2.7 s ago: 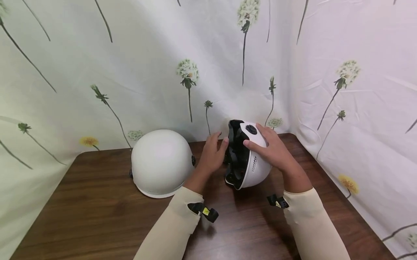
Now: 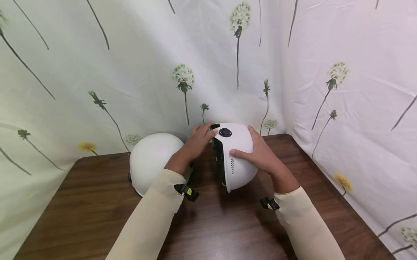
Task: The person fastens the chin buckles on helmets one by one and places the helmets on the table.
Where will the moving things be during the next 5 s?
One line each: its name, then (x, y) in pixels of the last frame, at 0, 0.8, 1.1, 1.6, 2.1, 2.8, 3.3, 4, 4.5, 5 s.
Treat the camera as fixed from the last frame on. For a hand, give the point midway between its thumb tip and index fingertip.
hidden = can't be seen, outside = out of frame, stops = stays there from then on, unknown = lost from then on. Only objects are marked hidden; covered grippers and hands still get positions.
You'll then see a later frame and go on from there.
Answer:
left hand: (207, 127) (195, 131) (194, 131) (198, 133) (205, 135) (214, 145) (214, 148) (212, 151) (217, 156) (219, 159)
right hand: (226, 140) (224, 141) (222, 141) (227, 140) (225, 141) (231, 149) (230, 151) (233, 155) stops

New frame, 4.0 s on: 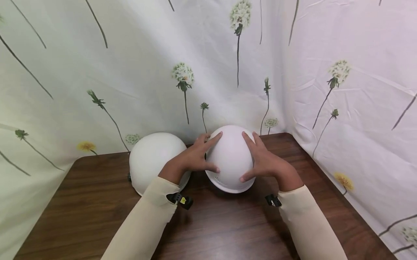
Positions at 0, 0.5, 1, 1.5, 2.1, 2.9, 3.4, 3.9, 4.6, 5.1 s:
left hand: (212, 150) (217, 156) (220, 159) (223, 163) (220, 161) (221, 161) (219, 166) (203, 169) (165, 165) (147, 163)
right hand: (233, 154) (228, 157) (231, 156) (231, 157) (228, 155) (228, 155) (228, 155) (223, 155) (197, 154) (172, 152)

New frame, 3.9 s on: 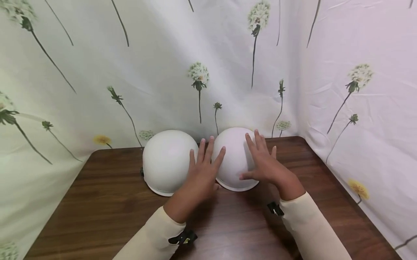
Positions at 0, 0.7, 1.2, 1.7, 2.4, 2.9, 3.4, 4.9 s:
left hand: (214, 168) (177, 162) (161, 160) (152, 157) (158, 161) (159, 162) (159, 164) (148, 165)
right hand: (234, 155) (210, 153) (185, 150) (171, 151) (175, 152) (173, 155) (172, 155) (159, 154)

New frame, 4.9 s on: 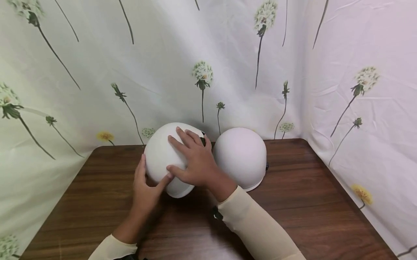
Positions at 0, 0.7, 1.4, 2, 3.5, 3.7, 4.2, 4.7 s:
white helmet: (175, 159) (173, 162) (173, 162) (169, 162) (159, 174) (160, 174) (160, 172) (164, 172)
left hand: (150, 163) (146, 169) (148, 165) (139, 161) (125, 160) (122, 159) (122, 161) (127, 165)
right hand: (161, 152) (163, 146) (160, 149) (158, 145) (167, 160) (171, 161) (174, 162) (178, 161)

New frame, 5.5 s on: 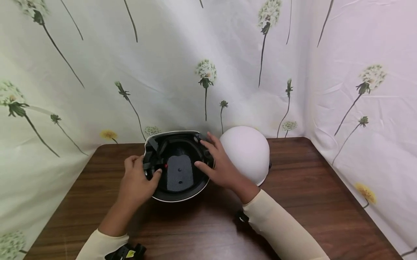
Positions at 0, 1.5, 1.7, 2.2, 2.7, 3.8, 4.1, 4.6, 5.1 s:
left hand: (143, 163) (150, 157) (149, 155) (145, 152) (145, 153) (146, 152) (144, 150) (148, 149) (149, 148)
right hand: (190, 152) (198, 149) (198, 149) unknown

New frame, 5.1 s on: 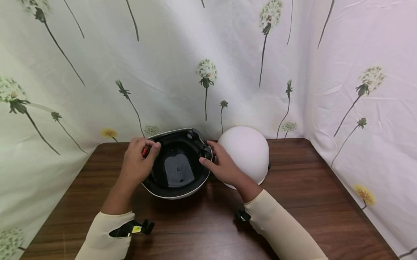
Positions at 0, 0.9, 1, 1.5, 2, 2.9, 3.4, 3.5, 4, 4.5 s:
left hand: (149, 147) (152, 156) (152, 156) (157, 157) (149, 151) (149, 150) (148, 149) (147, 147) (151, 144) (153, 150)
right hand: (196, 149) (196, 150) (197, 150) (198, 147) (201, 143) (206, 144) (204, 142) (204, 142) (201, 143) (200, 144)

